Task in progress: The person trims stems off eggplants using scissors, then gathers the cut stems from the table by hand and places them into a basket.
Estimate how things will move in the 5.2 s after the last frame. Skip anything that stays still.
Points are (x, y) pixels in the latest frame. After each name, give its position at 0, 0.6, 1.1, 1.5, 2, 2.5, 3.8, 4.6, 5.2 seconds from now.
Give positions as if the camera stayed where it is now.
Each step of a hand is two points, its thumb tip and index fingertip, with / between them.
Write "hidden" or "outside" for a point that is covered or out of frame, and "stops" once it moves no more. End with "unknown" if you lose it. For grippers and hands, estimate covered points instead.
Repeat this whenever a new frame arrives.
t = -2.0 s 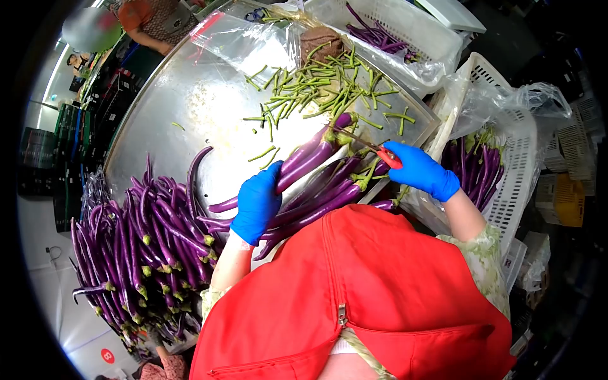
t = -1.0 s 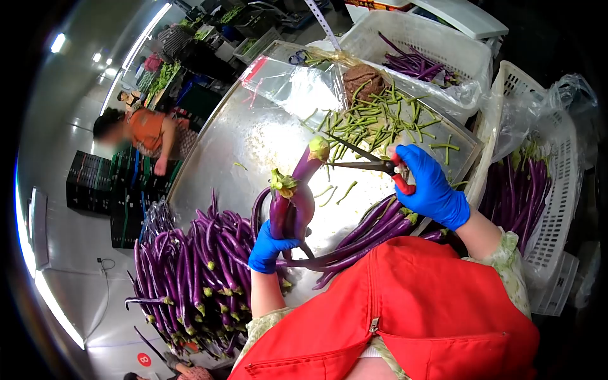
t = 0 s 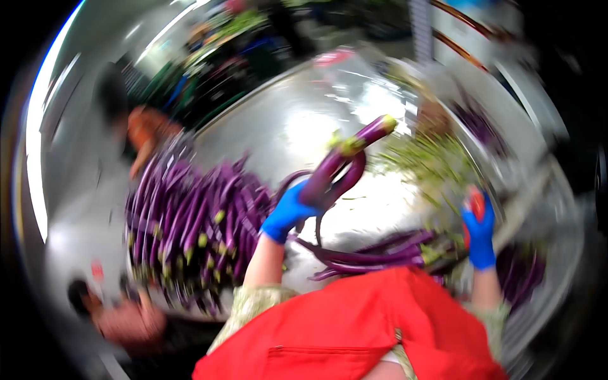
red-handled scissors: (475, 201) (424, 207) (418, 202) (413, 213) (366, 222) (408, 227) (447, 263) (437, 226) (435, 228)
bunch of long purple eggplants: (333, 176) (122, 199) (123, 205) (132, 216) (139, 209) (146, 204) hidden hidden hidden
bunch of long purple eggplants: (366, 258) (366, 258) (366, 258) (366, 258) (366, 258) (366, 258) (381, 251) (389, 234) (343, 210)
left hand: (323, 209)/(325, 179) (119, 186)/(123, 184) (124, 193)/(125, 194) (155, 219)/(145, 208) (128, 223)/(116, 212) (126, 221)/(123, 211) (397, 262)/(404, 242) (414, 247)/(414, 217) (363, 220)/(364, 197)
right hand: (464, 207)/(469, 189) (415, 226)/(418, 205) (410, 227)/(410, 206) (406, 235)/(406, 214) (364, 245)/(362, 223) (398, 249)/(398, 227) (435, 275)/(438, 265) (426, 240)/(422, 228) (437, 245)/(440, 223)

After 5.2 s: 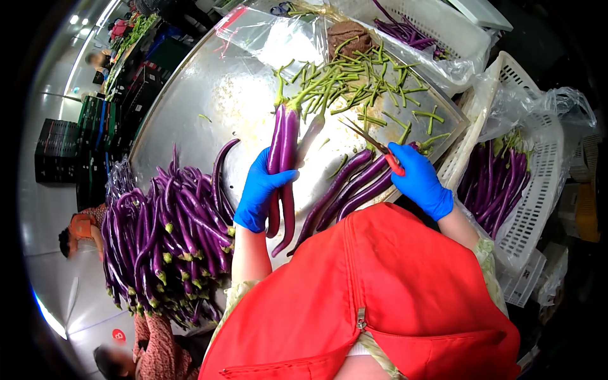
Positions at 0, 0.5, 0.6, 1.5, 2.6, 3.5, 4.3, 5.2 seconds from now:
red-handled scissors: (387, 153) (373, 148) (372, 149) (363, 158) (394, 162) (378, 151) (459, 149) (414, 151)
bunch of long purple eggplants: (282, 166) (291, 169) (293, 169) (309, 180) (277, 188) (104, 262) hidden hidden
bunch of long purple eggplants: (347, 188) (347, 188) (347, 188) (347, 188) (347, 188) (347, 188) (347, 188) (353, 173)
left hand: (295, 173)/(291, 147) (306, 184)/(299, 157) (306, 185)/(299, 158) (320, 191)/(309, 163) (282, 210)/(274, 169) (96, 278)/(99, 268) (285, 185)/(283, 159) (375, 164)/(374, 155)
right hand: (395, 171)/(390, 146) (386, 166)/(380, 141) (385, 166)/(379, 144) (368, 183)/(360, 170) (388, 171)/(382, 157) (376, 169)/(369, 150) (444, 164)/(442, 145) (401, 167)/(398, 157)

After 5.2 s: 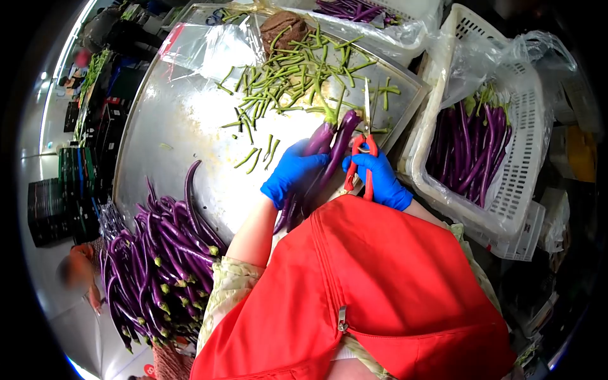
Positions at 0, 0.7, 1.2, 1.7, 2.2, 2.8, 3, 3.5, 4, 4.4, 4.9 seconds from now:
red-handled scissors: (367, 135) (306, 128) (337, 142) (343, 155) (337, 157) (343, 118) (327, 126) (309, 137) (310, 158) (241, 157) (217, 143)
bunch of long purple eggplants: (316, 166) (279, 167) (266, 183) (275, 188) (276, 194) (145, 202) (102, 277) (105, 313) (108, 301) hidden hidden
left hand: (327, 158)/(326, 148) (269, 174)/(274, 143) (254, 208)/(265, 172) (267, 210)/(279, 177) (272, 219)/(286, 195) (117, 231)/(110, 218) (94, 307)/(93, 299) (104, 308)/(99, 308) (119, 308)/(103, 315) (177, 240)/(152, 226) (233, 89)/(215, 75)
right hand: (355, 156)/(351, 145) (308, 161)/(299, 132) (348, 173)/(328, 141) (353, 178)/(340, 161) (346, 186)/(327, 168) (335, 154)/(324, 134) (326, 161)/(309, 145) (301, 173)/(289, 157) (296, 185)/(291, 170) (227, 161)/(230, 166) (256, 62)/(252, 49)

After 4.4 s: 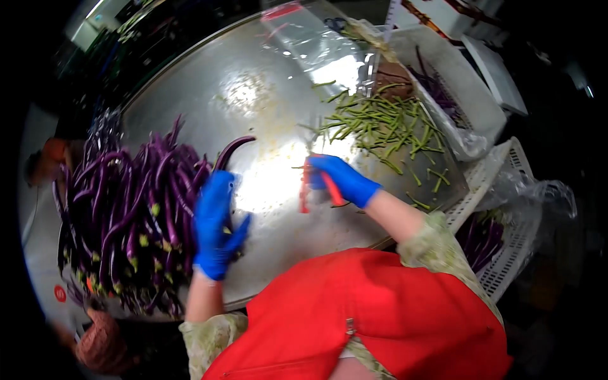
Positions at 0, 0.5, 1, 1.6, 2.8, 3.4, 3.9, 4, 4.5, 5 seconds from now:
red-handled scissors: (311, 163) (283, 132) stops
handful of cut green stems: (380, 123) (376, 128) (375, 132) (375, 148) (488, 44) (550, 168) hidden hidden hidden hidden
handful of cut green stems: hidden hidden hidden hidden (388, 184) (388, 184) (388, 184) (388, 184) (394, 150) (410, 152)
left hand: (232, 207)/(215, 174) (346, 103)/(339, 80) (364, 106)/(360, 86) (354, 138)/(345, 111) (488, 73)/(487, 56) (564, 163)/(562, 161) (442, 148)/(438, 112) (387, 203)/(374, 162) (392, 165)/(380, 128) (399, 180)/(397, 139)
right hand: (313, 161)/(307, 166) (369, 95)/(373, 82) (375, 117)/(376, 103) (409, 141)/(415, 124) (533, 111)/(532, 107) (562, 176)/(561, 175) (539, 180)/(542, 167) (495, 189)/(502, 164) (405, 187)/(419, 158) (400, 185)/(413, 154)

